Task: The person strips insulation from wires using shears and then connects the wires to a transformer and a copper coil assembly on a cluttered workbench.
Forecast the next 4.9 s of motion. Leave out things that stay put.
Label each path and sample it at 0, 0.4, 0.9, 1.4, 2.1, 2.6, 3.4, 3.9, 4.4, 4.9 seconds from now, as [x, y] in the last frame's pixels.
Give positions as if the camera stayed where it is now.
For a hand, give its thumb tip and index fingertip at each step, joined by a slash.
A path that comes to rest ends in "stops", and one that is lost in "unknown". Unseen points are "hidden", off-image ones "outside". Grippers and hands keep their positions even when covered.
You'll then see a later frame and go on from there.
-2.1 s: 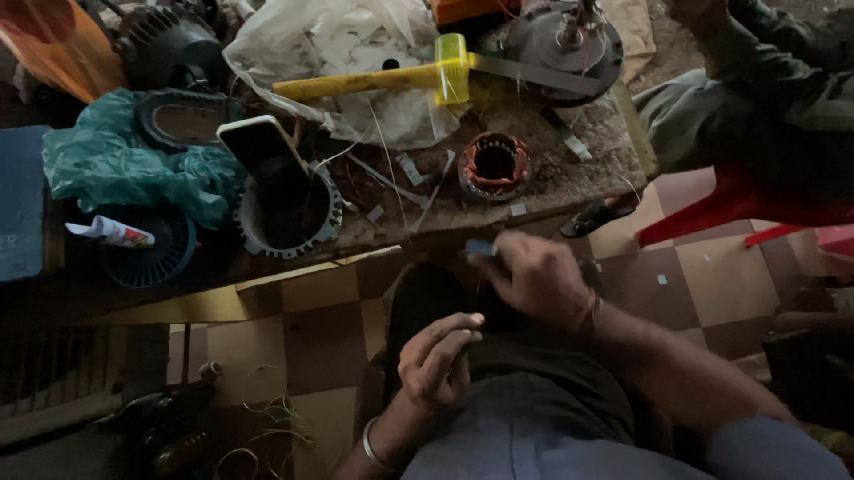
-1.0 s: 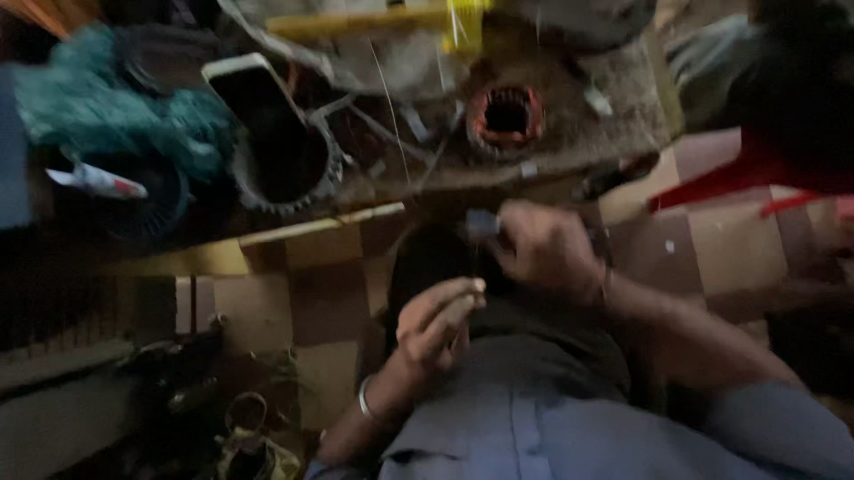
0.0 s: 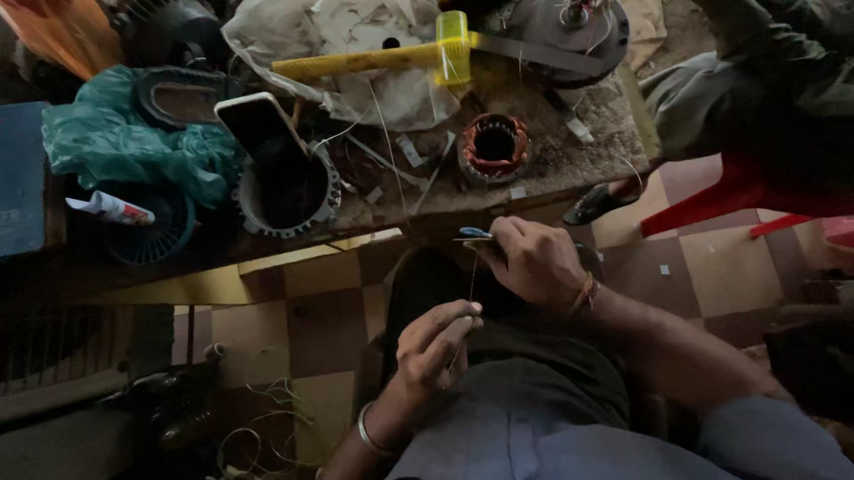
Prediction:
blue-handled metal shears: [483, 237] [510, 255] hidden hidden [527, 244] [534, 249] [551, 264] [513, 277] [497, 278] [495, 261]
thin piece of wire: [472, 285] [473, 296] [490, 264] [489, 265] [461, 249] [481, 291] [482, 275] hidden hidden hidden
left hand: [465, 319]/[470, 320] [459, 326]/[465, 315] [462, 315]/[472, 308] [500, 332]/[496, 334] [447, 272]/[442, 243] [481, 299]/[479, 294] [496, 321]/[491, 312] [486, 323]/[482, 312] [476, 316]/[471, 313] [465, 321]/[471, 315]
right hand: [477, 265]/[499, 257] [499, 278]/[509, 269] [622, 364]/[632, 369] [546, 278]/[539, 278] [506, 254]/[499, 261] [514, 259]/[504, 268] [537, 268]/[523, 283] [521, 290]/[524, 276] [508, 279]/[524, 269] [511, 264]/[526, 258]

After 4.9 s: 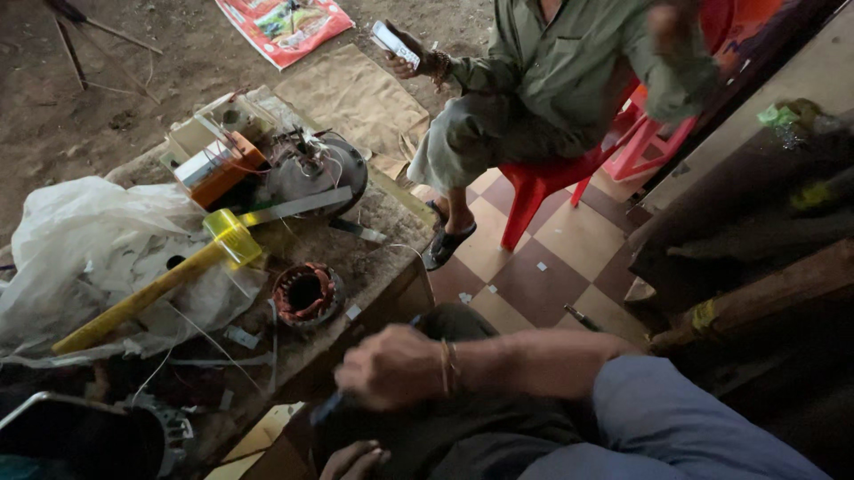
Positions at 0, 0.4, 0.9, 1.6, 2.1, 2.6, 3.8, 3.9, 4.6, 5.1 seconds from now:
blue-handled metal shears: [334, 403] [333, 406] [321, 386] [319, 389] [333, 447] [317, 392] [337, 362] [338, 356] [348, 358] [329, 392]
thin piece of wire: hidden hidden [326, 439] [310, 443] [297, 422] [308, 441] [341, 417] [314, 397] [306, 409] [315, 438]
left hand: [377, 455]/[379, 445] [377, 475]/[368, 453] [366, 475]/[351, 473] outside outside outside [378, 479]/[362, 468] [362, 468]/[335, 438] [322, 459]/[329, 454] [349, 470]/[344, 451]
right hand: [350, 395]/[360, 380] [358, 395]/[364, 386] [329, 400]/[337, 381] [328, 406]/[337, 388] [326, 431]/[325, 421] [325, 406]/[328, 395] [312, 377]/[320, 388] [317, 378]/[319, 384] [332, 370]/[328, 378] [326, 404]/[339, 388]

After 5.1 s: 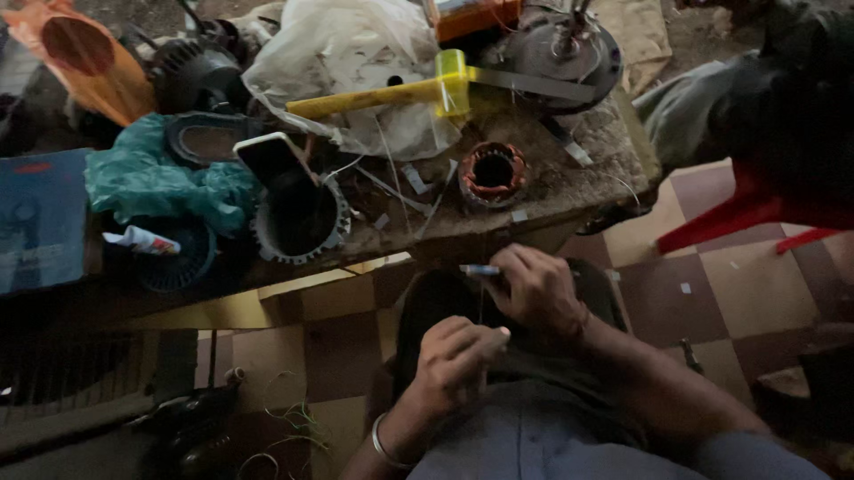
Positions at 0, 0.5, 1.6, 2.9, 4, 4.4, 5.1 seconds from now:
blue-handled metal shears: [490, 271] [483, 302] [478, 323] [532, 264] [498, 291] [488, 294] [480, 308]
thin piece of wire: [480, 301] [478, 281] [478, 274] [474, 291] [488, 265] [485, 286] [482, 271]
left hand: [492, 345]/[505, 329] [495, 355]/[507, 334] [493, 358]/[502, 337] [489, 374]/[498, 354] [523, 349]/[507, 345] [516, 355]/[495, 356] [501, 364]/[493, 359]
right hand: [481, 279]/[500, 273] [490, 293]/[493, 282] [484, 314]/[489, 300] [503, 266]/[499, 263] [499, 295]/[500, 278] [496, 284]/[509, 279] [492, 291]/[497, 282]

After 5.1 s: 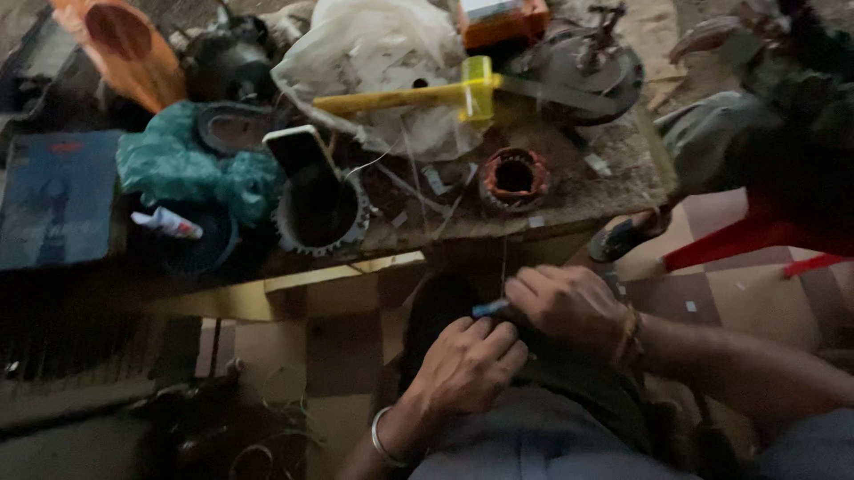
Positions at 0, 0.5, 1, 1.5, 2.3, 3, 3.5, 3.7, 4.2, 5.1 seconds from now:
blue-handled metal shears: [499, 307] [494, 276] [502, 254] [488, 313] [502, 298] [531, 248] [545, 258] [525, 298] [513, 296] [511, 254]
thin piece of wire: [503, 271] [493, 298] [495, 296] [499, 269] [492, 282] [472, 270] [520, 278] [515, 273] [516, 274] [514, 291]
left hand: [518, 362]/[509, 357] [511, 365]/[504, 360] [515, 363]/[503, 360] [504, 368]/[501, 362] [494, 373]/[496, 359] [467, 291]/[438, 258] [547, 339]/[540, 331] [546, 341]/[539, 329] [524, 356]/[512, 352] [506, 361]/[486, 358]
right hand: [512, 291]/[517, 282] [512, 275]/[524, 275] [511, 267]/[530, 268] [504, 294]/[509, 287] [510, 302]/[518, 294] [513, 248]/[499, 252] [534, 251]/[529, 253] [523, 295]/[526, 287] [532, 288]/[538, 284] [534, 258]/[545, 260]

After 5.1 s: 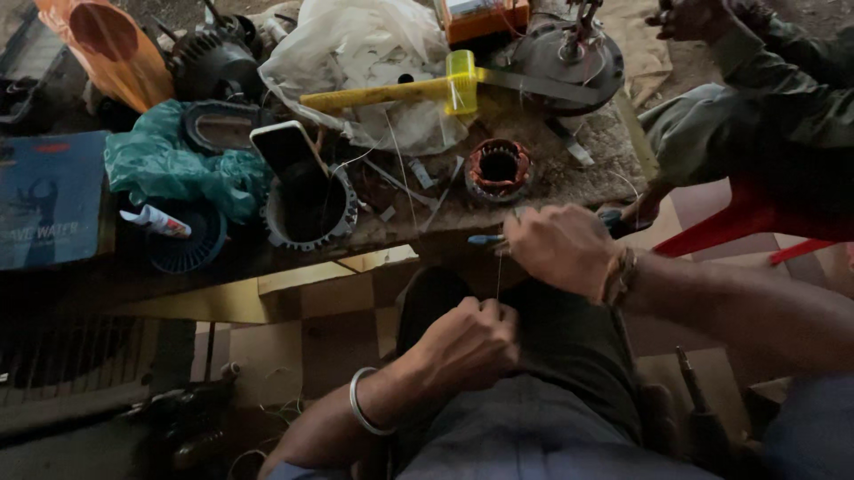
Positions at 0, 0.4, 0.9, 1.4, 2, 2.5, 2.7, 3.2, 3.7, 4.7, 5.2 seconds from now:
blue-handled metal shears: [495, 240] [488, 244] [486, 293] [500, 293] [533, 235] [527, 249] [530, 265] [557, 270] [508, 275] [494, 269] [492, 308]
thin piece of wire: [499, 276] [501, 280] [496, 262] [488, 266] [478, 264] [478, 234] [502, 240] [518, 264] [510, 286] [495, 284] [495, 264]
left hand: [493, 345]/[474, 343] [501, 352]/[479, 351] [499, 355]/[471, 361] [486, 357]/[464, 358] [466, 301]/[467, 285] [458, 282]/[464, 244] [488, 288]/[492, 261] [553, 358]/[536, 354] [533, 358]/[516, 359] [514, 360]/[497, 363] [512, 362]/[490, 367]
right hand: [518, 244]/[529, 244] [509, 243]/[519, 238] [516, 291]/[531, 280] [525, 300]/[528, 291] [515, 236]/[506, 244] [510, 246]/[502, 255] [511, 269]/[509, 278] [534, 273]/[532, 283] [522, 267]/[534, 263] [500, 273]/[521, 267] [510, 297]/[523, 289]

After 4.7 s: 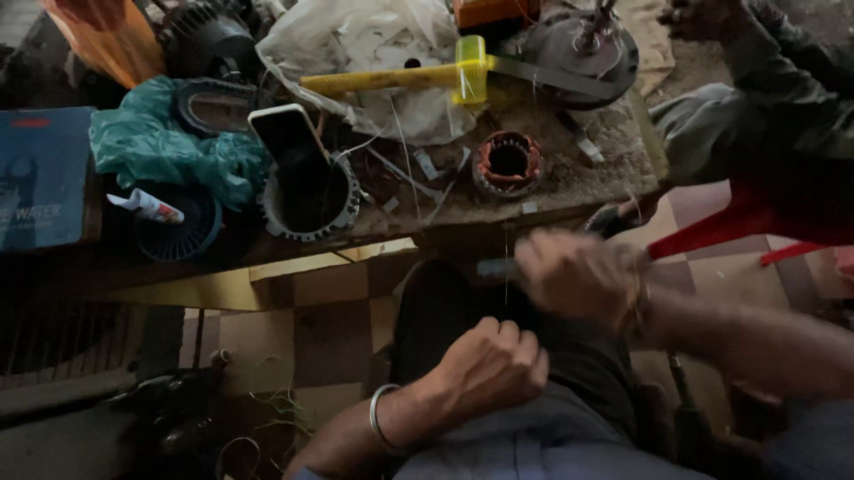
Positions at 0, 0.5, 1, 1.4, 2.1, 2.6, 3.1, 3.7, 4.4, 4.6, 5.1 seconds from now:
blue-handled metal shears: [506, 268] [502, 308] [499, 305] [506, 310] [536, 232] [524, 229] [536, 264] [517, 292] [511, 277] [511, 249] [515, 319]
thin piece of wire: [506, 283] [506, 263] [513, 258] [509, 270] [490, 262] [513, 265] [519, 261] [515, 262] [516, 255] [516, 267] [515, 268]
left hand: [524, 362]/[506, 364] [521, 363]/[499, 368] [541, 359]/[507, 359] [531, 366]/[499, 365] [470, 324]/[466, 289] [524, 297]/[523, 272] [519, 313]/[532, 308] [508, 318]/[517, 320] [510, 310]/[517, 312] [510, 312]/[517, 310] [500, 351]/[505, 339]
right hand: [512, 272]/[534, 267] [521, 296]/[535, 289] [528, 292]/[535, 284] [546, 307]/[532, 293] [517, 236]/[508, 241] [512, 229]/[512, 255] [546, 272]/[539, 261] [535, 289]/[535, 278] [521, 276]/[535, 269] [519, 264]/[538, 255] [530, 317]/[533, 311]

